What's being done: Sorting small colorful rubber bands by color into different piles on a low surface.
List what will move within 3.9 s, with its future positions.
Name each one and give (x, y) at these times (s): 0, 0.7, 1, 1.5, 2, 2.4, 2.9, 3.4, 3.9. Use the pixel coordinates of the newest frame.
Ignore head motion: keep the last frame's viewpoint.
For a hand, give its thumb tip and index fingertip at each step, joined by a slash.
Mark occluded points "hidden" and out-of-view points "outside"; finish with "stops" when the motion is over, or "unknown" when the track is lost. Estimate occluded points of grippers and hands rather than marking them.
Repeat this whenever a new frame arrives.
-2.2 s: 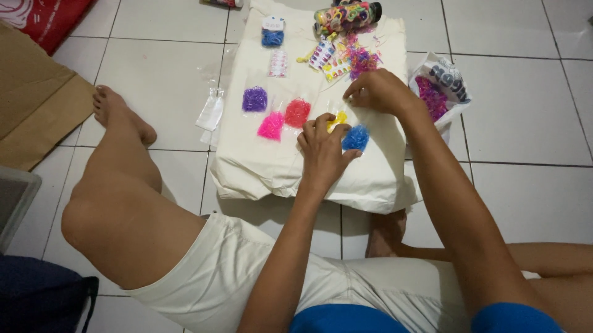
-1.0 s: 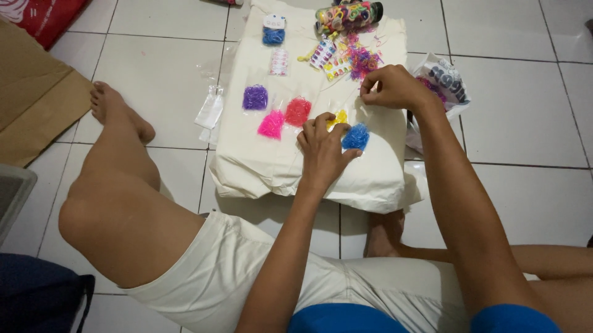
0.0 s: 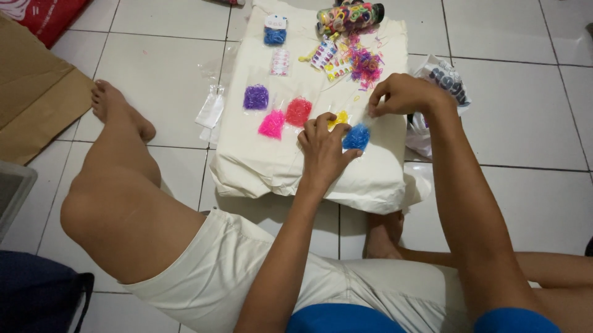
small bag of blue rubber bands: (357, 137) (350, 121) (337, 116) (368, 143) (369, 136) (370, 143) (367, 148) stops
left hand: (358, 151)/(349, 129) (361, 136)/(347, 107) (351, 126)/(337, 105) (380, 149)/(369, 130) (378, 136)/(361, 119) (378, 132)/(353, 125) (343, 126)/(326, 113) (344, 124)/(329, 110) (337, 123)/(324, 104)
right hand: (375, 113)/(374, 111) (353, 104)/(361, 105) (406, 73)/(388, 51) (372, 105)/(374, 86) (370, 100)/(379, 83) (375, 101)/(374, 89) (375, 102)/(373, 96) (375, 100)/(368, 91) (364, 98)/(360, 90)

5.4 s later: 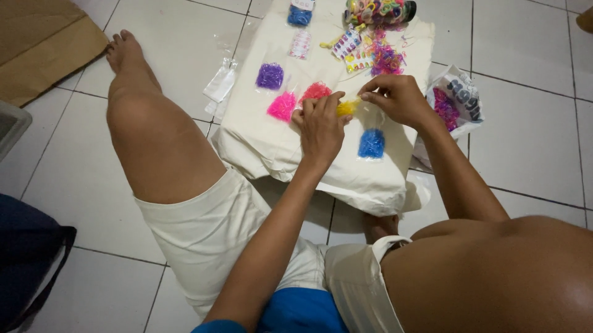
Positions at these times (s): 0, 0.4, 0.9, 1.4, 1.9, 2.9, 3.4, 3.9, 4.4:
small bag of yellow rubber bands: (347, 108) (359, 106) (360, 112) (350, 107) (340, 104) (345, 109) stops
left hand: (347, 113)/(342, 94) (363, 114)/(357, 96) (372, 130)/(366, 97) (366, 115)/(358, 94) (354, 102)/(343, 86) (361, 114)/(348, 90) stops
right hand: (365, 98)/(364, 95) (393, 99)/(377, 85) (381, 111)/(382, 103) (411, 62)/(391, 60) (391, 91)/(395, 82) (366, 90)/(371, 89) (389, 85)/(390, 75) (393, 82)/(392, 78) (401, 101)/(396, 93)

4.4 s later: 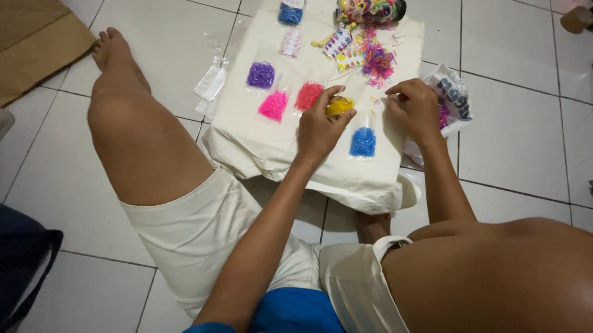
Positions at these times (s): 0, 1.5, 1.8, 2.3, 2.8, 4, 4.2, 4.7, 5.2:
right hand: (394, 101)/(390, 94) (381, 114)/(374, 108) (377, 113)/(374, 106) (374, 79)/(372, 77) (374, 125)/(352, 109) (386, 91)/(389, 90) (389, 88)/(387, 81) (386, 69)/(390, 63) (390, 75)/(393, 66)

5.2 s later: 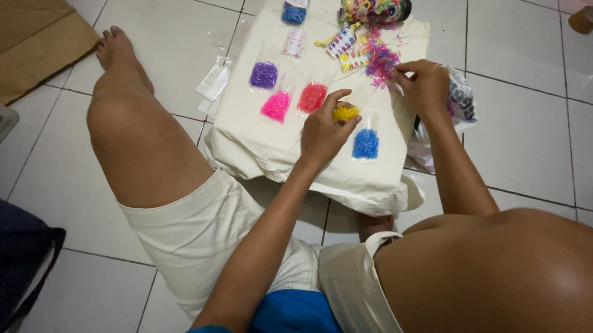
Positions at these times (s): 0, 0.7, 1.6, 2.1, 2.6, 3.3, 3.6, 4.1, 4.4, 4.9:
right hand: (394, 75)/(397, 66) (388, 96)/(388, 89) (391, 101)/(393, 97) (392, 101)/(392, 99) (387, 105)/(388, 99) (376, 88)/(373, 83) (419, 92)/(400, 79) (384, 93)/(388, 91) (390, 92)/(394, 91) (384, 103)/(385, 104)

